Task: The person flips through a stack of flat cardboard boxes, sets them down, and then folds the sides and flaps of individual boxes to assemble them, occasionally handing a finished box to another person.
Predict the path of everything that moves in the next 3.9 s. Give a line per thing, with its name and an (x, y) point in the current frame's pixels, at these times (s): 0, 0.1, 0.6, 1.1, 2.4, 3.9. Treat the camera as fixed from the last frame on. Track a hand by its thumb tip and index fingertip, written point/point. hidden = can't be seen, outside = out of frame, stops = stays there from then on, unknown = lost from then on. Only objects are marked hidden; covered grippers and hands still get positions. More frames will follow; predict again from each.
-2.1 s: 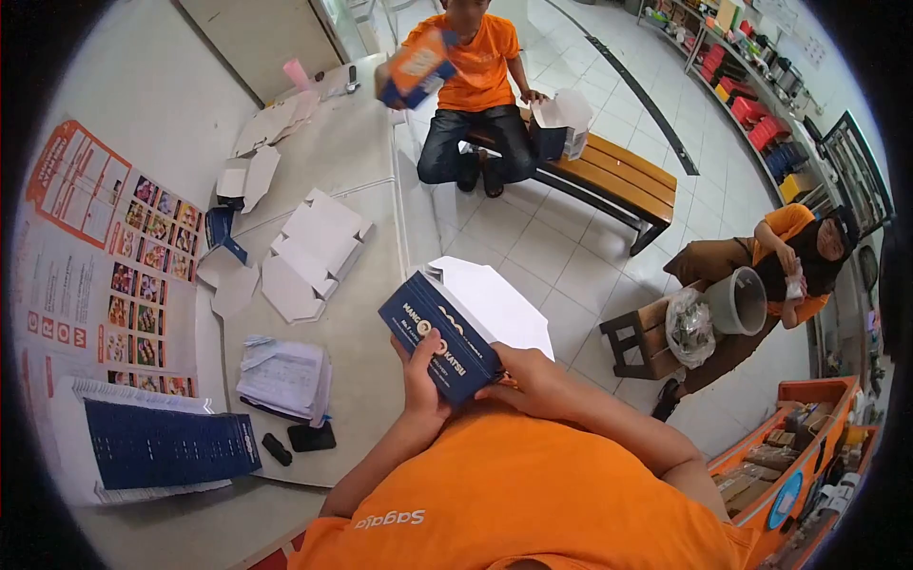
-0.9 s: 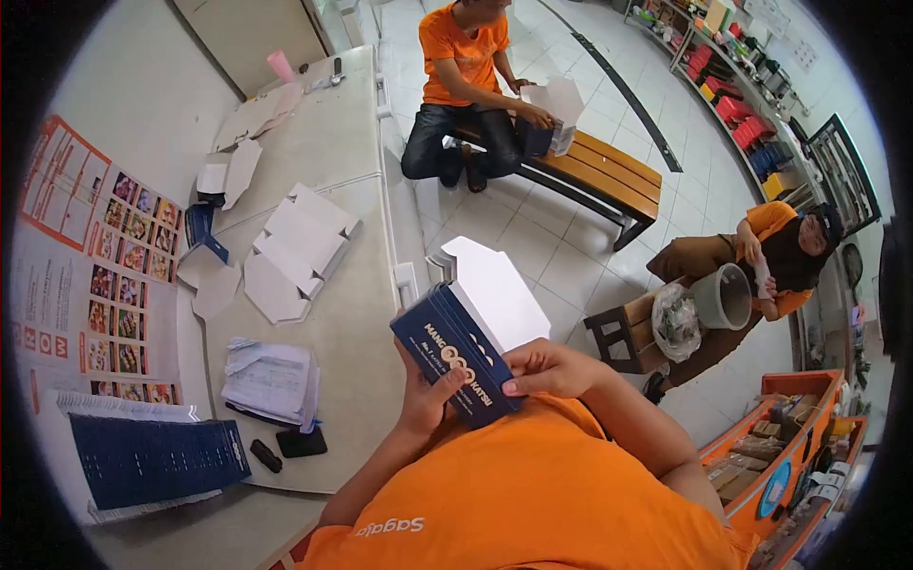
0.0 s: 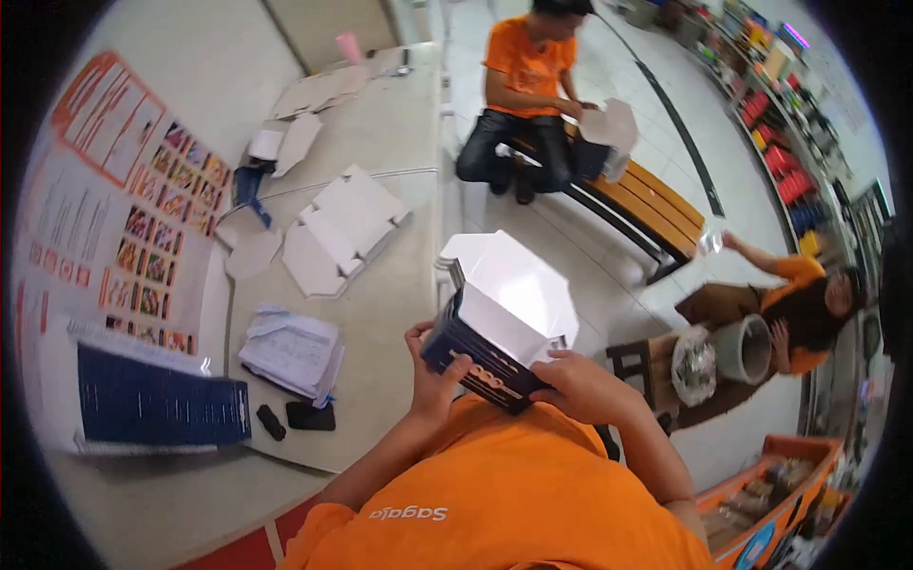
stack of nested navy cardboard boxes: (499, 322) (488, 313) (389, 357) stops
navy and white foldable cardboard box: (344, 229) (344, 229) (335, 225) (360, 220) (567, 270) (624, 377)
left hand: (468, 352)/(429, 315) (392, 323)/(382, 314) (377, 238)/(365, 224) (343, 191)/(342, 178) (568, 305)/(574, 296) (584, 360)/(597, 357)
right hand: (535, 392)/(539, 378) (528, 377)/(522, 371) (466, 375)/(447, 345) (593, 370)/(598, 357) (566, 334)/(586, 325) (604, 390)/(613, 362)

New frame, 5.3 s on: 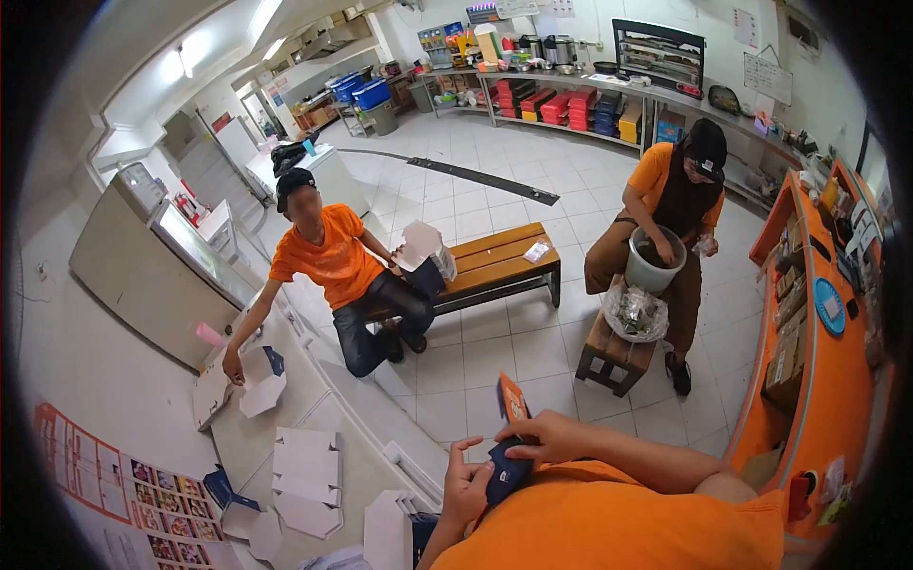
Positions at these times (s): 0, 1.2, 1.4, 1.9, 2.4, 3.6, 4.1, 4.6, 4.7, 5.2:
stack of nested navy cardboard boxes: (398, 532) (398, 532) (398, 532) (398, 532) (409, 537) (437, 532) hidden hidden hidden hidden
navy and white foldable cardboard box: (508, 449) (502, 454) (485, 430) (529, 395) (465, 421) (373, 544) (376, 544) (372, 518) stops
left hand: (489, 460)/(476, 433) (468, 479)/(444, 433) (480, 476)/(456, 437) (446, 511)/(377, 484) outside/(440, 567) outside/(397, 567) (421, 569)/(404, 562) (323, 456)/(305, 450) (339, 463)/(317, 448) (319, 465)/(314, 462)
right hand: (508, 449)/(500, 432) (529, 419)/(527, 409) (535, 406)/(533, 396) (513, 397)/(511, 414) (441, 419)/(438, 431) (381, 501)/(377, 496) (385, 505)/(383, 499) (439, 448)/(434, 435) (490, 415)/(488, 403) (616, 405)/(619, 403)

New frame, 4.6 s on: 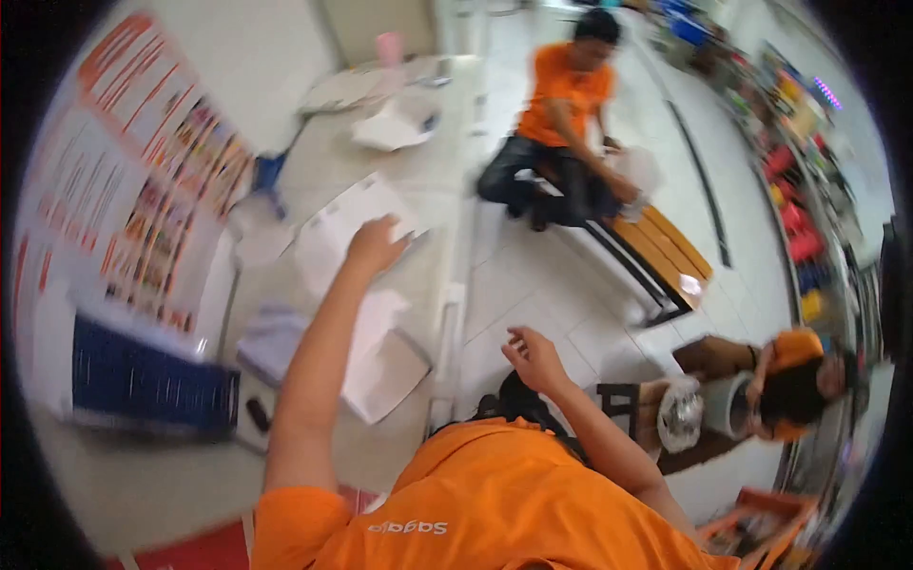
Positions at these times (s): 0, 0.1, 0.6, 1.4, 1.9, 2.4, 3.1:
navy and white foldable cardboard box: (354, 232) (360, 227) (357, 221) (614, 348) (588, 334) (588, 355) (523, 413)
left hand: (403, 244)/(392, 221) (402, 255)/(396, 223) (380, 237)/(377, 229) (620, 343)/(629, 341) (616, 372)/(623, 365) (607, 404)/(616, 399) (569, 450)/(568, 442)
right hand: (505, 347)/(511, 331) (563, 369)/(570, 356) (613, 460)/(614, 460) (575, 425)/(603, 415) (608, 417)/(620, 419) (611, 422)/(627, 422) (578, 457)/(582, 444)

